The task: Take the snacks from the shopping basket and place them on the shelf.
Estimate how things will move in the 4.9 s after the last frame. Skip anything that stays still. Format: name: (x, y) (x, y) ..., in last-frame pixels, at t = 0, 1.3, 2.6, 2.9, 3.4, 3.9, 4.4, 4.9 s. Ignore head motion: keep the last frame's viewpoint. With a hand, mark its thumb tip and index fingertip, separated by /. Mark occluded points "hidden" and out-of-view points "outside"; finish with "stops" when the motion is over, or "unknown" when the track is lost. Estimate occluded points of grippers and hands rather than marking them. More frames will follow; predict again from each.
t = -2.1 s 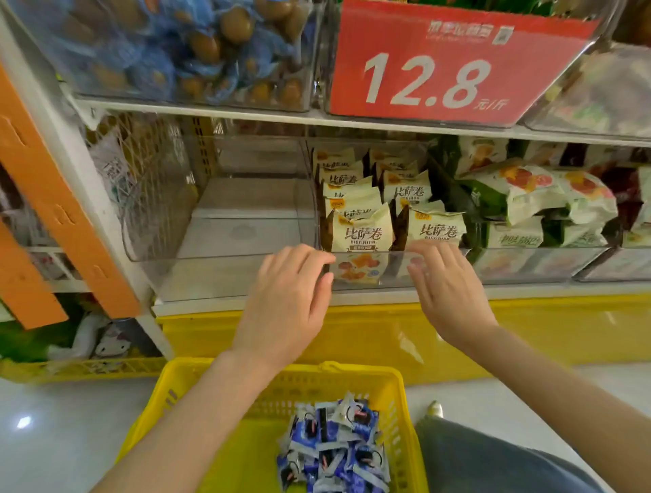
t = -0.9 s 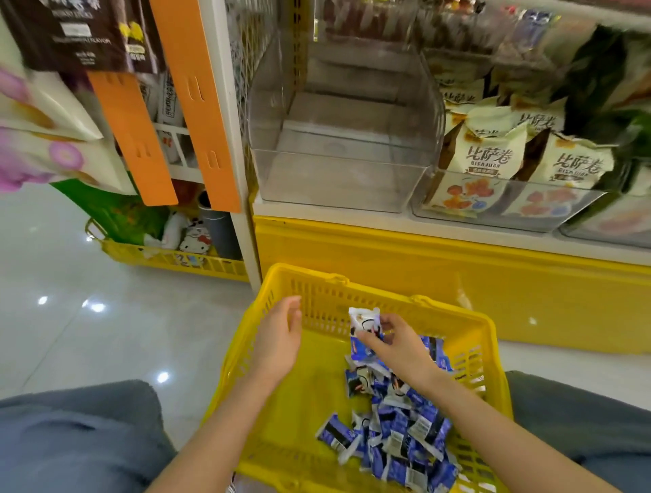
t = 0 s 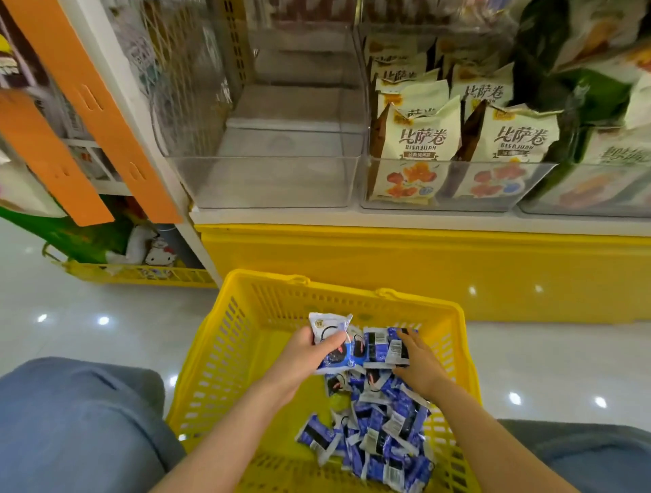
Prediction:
blue and white cookie packet: (331, 342) hidden hidden hidden hidden (110, 153) (47, 115) (9, 110)
blue and white cookie packet: (400, 347) (338, 352) (298, 299) (273, 263) (193, 163) (161, 143) (117, 113) (91, 111)
blue and white cookie packet: hidden (407, 357) (344, 306) (331, 281) (274, 189) (272, 112) (271, 122) (263, 101)
left hand: (347, 331)/(347, 325) (356, 355)/(350, 338) (336, 317)/(319, 285) (308, 275)/(283, 243) (223, 170)/(207, 150) (174, 126)/(182, 124) (114, 101)/(145, 96) (90, 99)/(115, 90)
right hand: (391, 365)/(399, 325) (409, 332)/(401, 328) (338, 321)/(352, 289) (304, 294)/(313, 255) (255, 170)/(259, 176) (262, 104)/(269, 109) (253, 116)/(266, 121) (247, 103)/(260, 99)

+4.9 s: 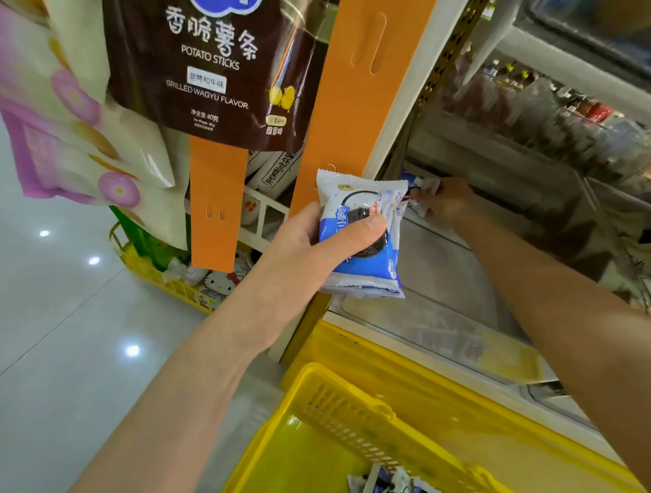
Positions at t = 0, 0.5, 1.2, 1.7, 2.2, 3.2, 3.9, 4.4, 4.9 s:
blue and white cookie packet: (364, 291) (387, 335) (423, 404) (400, 267) (411, 246) (435, 287) outside (535, 238) (496, 222)
blue and white cookie packet: (361, 232) (409, 257) (482, 346) (497, 300) (466, 201) (454, 203) stops
left hand: (380, 228)/(383, 202) (437, 254)/(425, 217) (510, 329)/(483, 342) (441, 274)/(425, 242) (444, 242)/(421, 223) (439, 306)/(438, 268) outside/(590, 471) (452, 296)/(440, 282) (438, 293)/(428, 293)
right hand: (412, 192)/(421, 190) (431, 191)/(434, 198) (488, 296)/(458, 315) (492, 289)/(479, 296) (467, 201)/(478, 194) (497, 236)/(468, 226) outside/(539, 453) (531, 228)/(536, 216) (486, 220)/(498, 207)

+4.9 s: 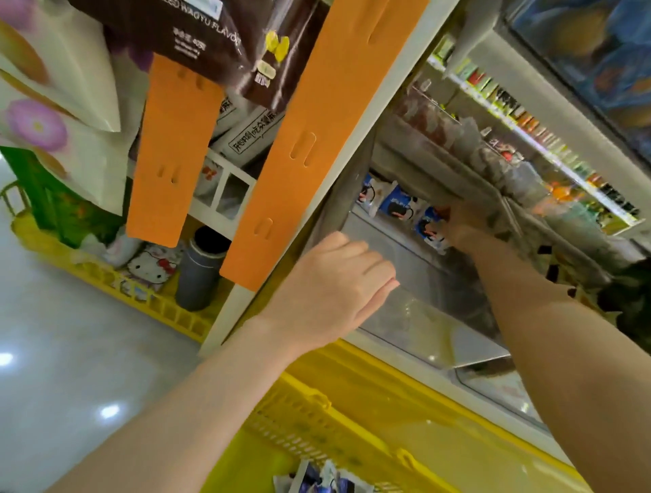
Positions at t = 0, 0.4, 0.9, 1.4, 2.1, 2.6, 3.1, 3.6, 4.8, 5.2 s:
blue and white cookie packet: hidden hidden hidden hidden outside outside (401, 488) (475, 437) (378, 197) (366, 193)
blue and white cookie packet: hidden hidden hidden outside (334, 490) outside outside outside (336, 226) (327, 222)
left hand: (397, 274)/(385, 277) (391, 268)/(380, 274) (409, 276)/(403, 283) outside/(381, 468) outside/(323, 467) outside/(301, 492) outside/(372, 489) outside/(473, 431) (346, 240)/(343, 207) (335, 234)/(329, 199)
right hand: (427, 225)/(437, 214) (424, 223)/(432, 213) (469, 276)/(453, 256) outside/(401, 482) outside outside/(401, 492) outside/(416, 481) (499, 477)/(492, 429) (364, 194)/(375, 194) (362, 198)/(385, 181)

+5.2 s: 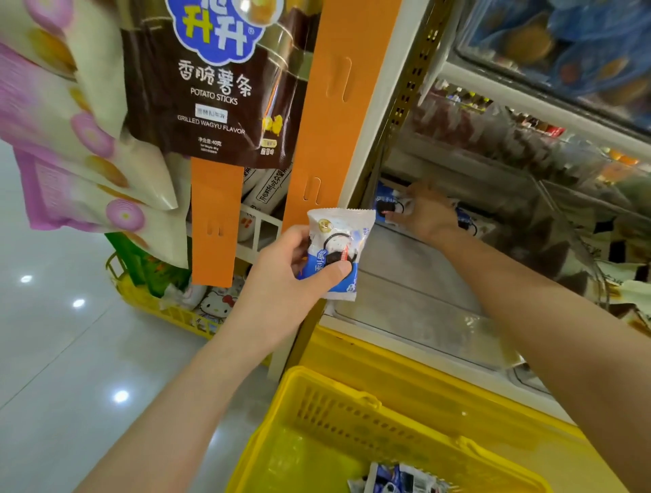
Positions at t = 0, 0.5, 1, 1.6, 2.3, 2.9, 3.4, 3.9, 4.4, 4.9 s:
blue and white cookie packet: (336, 252) (401, 323) (493, 360) (429, 220) (386, 210) stops
left hand: (350, 258)/(338, 231) (401, 322)/(404, 282) (499, 340)/(500, 304) (426, 294)/(415, 288) (420, 294)/(415, 294) (427, 316)/(432, 281) outside/(409, 477) outside/(394, 485) outside outside
right hand: (387, 212)/(408, 190) (416, 283)/(411, 247) (482, 366)/(476, 331) (422, 219)/(437, 205) (387, 222)/(392, 198) (496, 333)/(486, 302) outside/(445, 484) outside outside outside

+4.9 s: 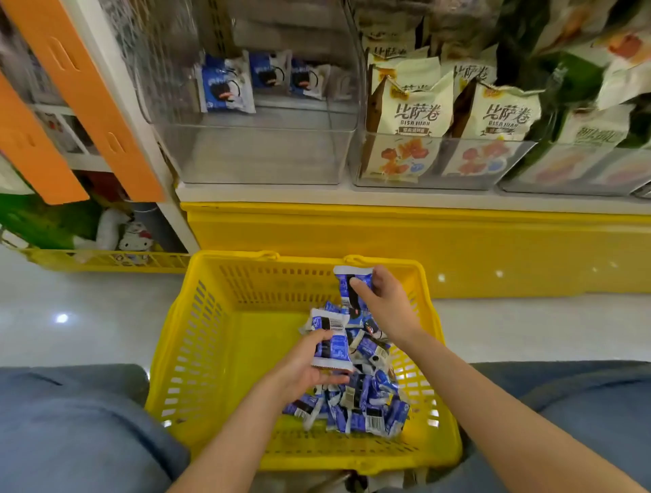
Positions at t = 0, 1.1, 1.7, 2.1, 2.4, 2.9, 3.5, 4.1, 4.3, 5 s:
blue and white cookie packet: (355, 290) (283, 243) (278, 58) (275, 76) stops
blue and white cookie packet: (331, 338) (255, 191) (148, 97) (160, 100) (167, 102) (209, 119) (203, 131) (235, 108) (259, 76) (228, 91)
left hand: (332, 330)/(339, 334) (274, 218)/(272, 193) (148, 76)/(149, 64) (150, 82)/(141, 71) (156, 80)/(146, 69) (197, 112)/(185, 88) (191, 127)/(206, 109) (206, 102)/(190, 67) (196, 95)/(189, 55) (205, 143)/(215, 133)
right hand: (351, 278)/(364, 289) (287, 204)/(287, 215) (271, 46)/(290, 46) (271, 77)/(278, 66) (275, 79)/(277, 62) (193, 50)/(187, 75) (209, 163)/(191, 143) (223, 106)/(235, 95) (242, 49)/(251, 44) (219, 95)/(211, 78)

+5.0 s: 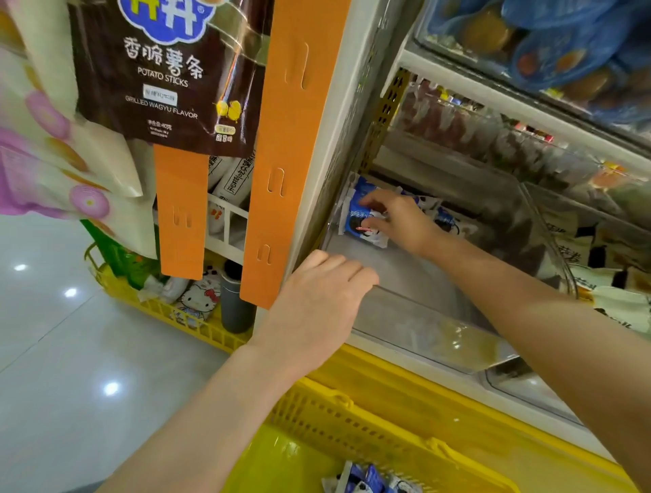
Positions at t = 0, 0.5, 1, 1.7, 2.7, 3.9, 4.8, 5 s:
blue and white cookie packet: hidden hidden hidden outside outside (450, 438) (453, 237) (383, 245)
blue and white cookie packet: hidden hidden hidden outside outside outside (351, 285) (326, 274)
left hand: (358, 293)/(374, 288) (354, 284)/(373, 279) (378, 305)/(383, 275) outside/(356, 464) outside/(351, 486) (427, 418)/(454, 435) (362, 262)/(355, 249) (336, 251)/(329, 244)
right hand: (364, 222)/(362, 202) (368, 212)/(371, 191) (469, 389)/(467, 344) outside outside outside/(453, 442) (448, 235)/(460, 240) (379, 248)/(393, 230)

